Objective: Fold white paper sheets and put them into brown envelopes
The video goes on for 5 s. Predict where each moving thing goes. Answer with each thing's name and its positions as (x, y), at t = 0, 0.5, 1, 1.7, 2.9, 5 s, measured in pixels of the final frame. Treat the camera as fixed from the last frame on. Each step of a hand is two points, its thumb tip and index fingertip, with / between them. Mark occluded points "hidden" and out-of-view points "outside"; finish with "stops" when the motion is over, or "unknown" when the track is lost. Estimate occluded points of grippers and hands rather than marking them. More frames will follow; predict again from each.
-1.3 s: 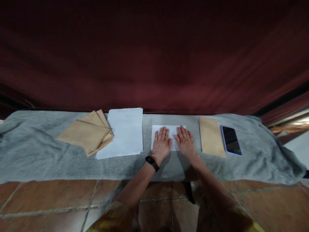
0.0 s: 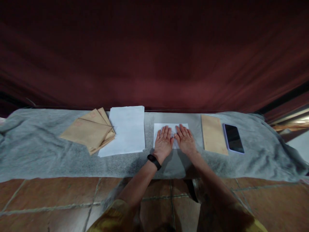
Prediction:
folded white paper sheet: (171, 136) (171, 135) (172, 135) (172, 135) (172, 135) (175, 127)
left hand: (172, 138)/(170, 129) (166, 136)/(160, 127) (173, 141)/(172, 131) (169, 140)/(166, 130) (173, 135)/(170, 126) (177, 142)/(176, 129)
right hand: (176, 136)/(177, 127) (181, 135)/(185, 127) (177, 138)/(177, 129) (182, 138)/(183, 129) (180, 139)/(182, 130) unknown

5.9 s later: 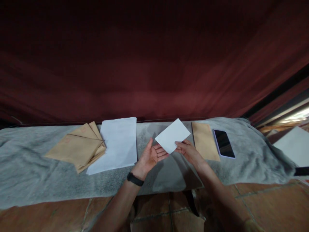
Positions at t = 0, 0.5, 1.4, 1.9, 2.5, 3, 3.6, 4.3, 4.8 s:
folded white paper sheet: (173, 136) (161, 138) (166, 145) (165, 145) (166, 145) (165, 145) (164, 145) (161, 134) (165, 150)
left hand: (152, 138)/(164, 144) (152, 140)/(150, 137) (157, 150)/(156, 142) (161, 148)/(159, 138) (164, 144)/(164, 134) (160, 143)/(157, 134) (152, 143)/(148, 140) (155, 148)/(158, 145) (161, 168)/(165, 169)
right hand: (177, 143)/(176, 140) (178, 146)/(176, 142) (175, 142)/(173, 136) (166, 146)/(167, 137) (170, 140)/(171, 133) (170, 142)/(173, 134) (174, 143)/(178, 134) (182, 134)/(180, 130) (171, 143)/(167, 137)

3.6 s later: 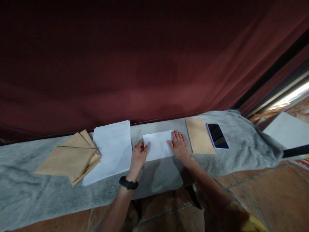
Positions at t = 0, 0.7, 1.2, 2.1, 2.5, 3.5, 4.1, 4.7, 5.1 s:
folded white paper sheet: (160, 145) (154, 135) (161, 150) (161, 152) (161, 153) (162, 153) stops
left hand: (147, 145)/(144, 142) (149, 150)/(153, 147) (158, 169)/(163, 169) (172, 187)/(175, 168) (155, 156)/(158, 148) (153, 152)/(148, 142) (153, 156)/(151, 147) (151, 154)/(150, 153) (152, 154)/(150, 148)
right hand: (169, 142)/(173, 133) (176, 132)/(174, 128) (166, 142)/(162, 137) (159, 144)/(159, 136) (164, 145)/(165, 136) (171, 153)/(173, 142) (170, 150)/(168, 141) (174, 150)/(169, 142) (177, 149)/(169, 143)

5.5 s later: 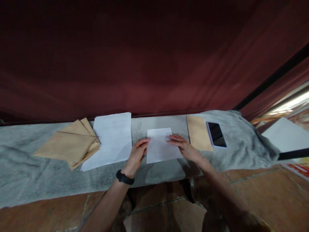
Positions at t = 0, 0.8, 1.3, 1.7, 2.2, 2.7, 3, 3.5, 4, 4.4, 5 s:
folded white paper sheet: (162, 144) (163, 144) (164, 140) (160, 149) (160, 151) stops
left hand: (149, 143)/(150, 142) (155, 144)/(153, 142) (147, 140)/(152, 140) (149, 146)/(156, 143) (164, 146)/(165, 137) (158, 148)/(161, 139) (166, 153)/(169, 145) (166, 156)/(168, 146) (173, 172)/(174, 157) (176, 178)/(178, 165) (168, 177)/(172, 165)
right hand: (176, 147)/(168, 142) (172, 140)/(170, 138) (174, 139)/(173, 136) (177, 153)/(166, 147) (176, 162)/(165, 157) (177, 171)/(166, 158) (176, 173)/(166, 163) (176, 173)/(166, 162) (174, 152)/(168, 147) (162, 150)/(157, 143) (170, 140)/(169, 131)

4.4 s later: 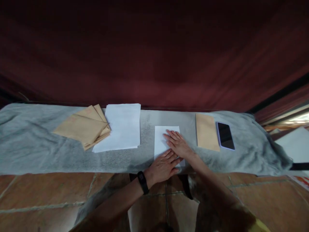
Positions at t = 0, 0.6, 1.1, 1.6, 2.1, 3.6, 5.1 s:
folded white paper sheet: (168, 146) (168, 145) (168, 144) (168, 146) (168, 145) (169, 142) (168, 134)
left hand: (180, 171)/(183, 159) (172, 169)/(178, 158) (173, 169)/(180, 160) (162, 151)/(163, 139) (163, 144)/(162, 132) (156, 147)/(161, 142) (168, 142)/(170, 132)
right hand: (168, 143)/(164, 136) (177, 134)/(177, 126) (165, 140)/(163, 132) (175, 136)/(176, 127) (168, 143)/(171, 132) (184, 149)/(179, 139) (165, 137)/(164, 130)

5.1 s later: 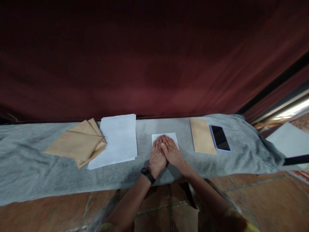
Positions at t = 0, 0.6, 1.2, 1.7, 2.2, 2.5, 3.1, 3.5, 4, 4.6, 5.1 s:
left hand: (165, 150)/(166, 140) (158, 147)/(155, 136) (160, 154)/(163, 146) (158, 143)/(160, 144) unknown
right hand: (162, 146)/(161, 138) (169, 144)/(172, 134) (173, 152)/(171, 140) (176, 145)/(172, 141) (176, 140)/(176, 141) (177, 141)/(177, 141) (161, 147)/(159, 141) (166, 148)/(166, 139) (172, 148)/(175, 138) (164, 158)/(165, 145) (172, 157)/(175, 144)

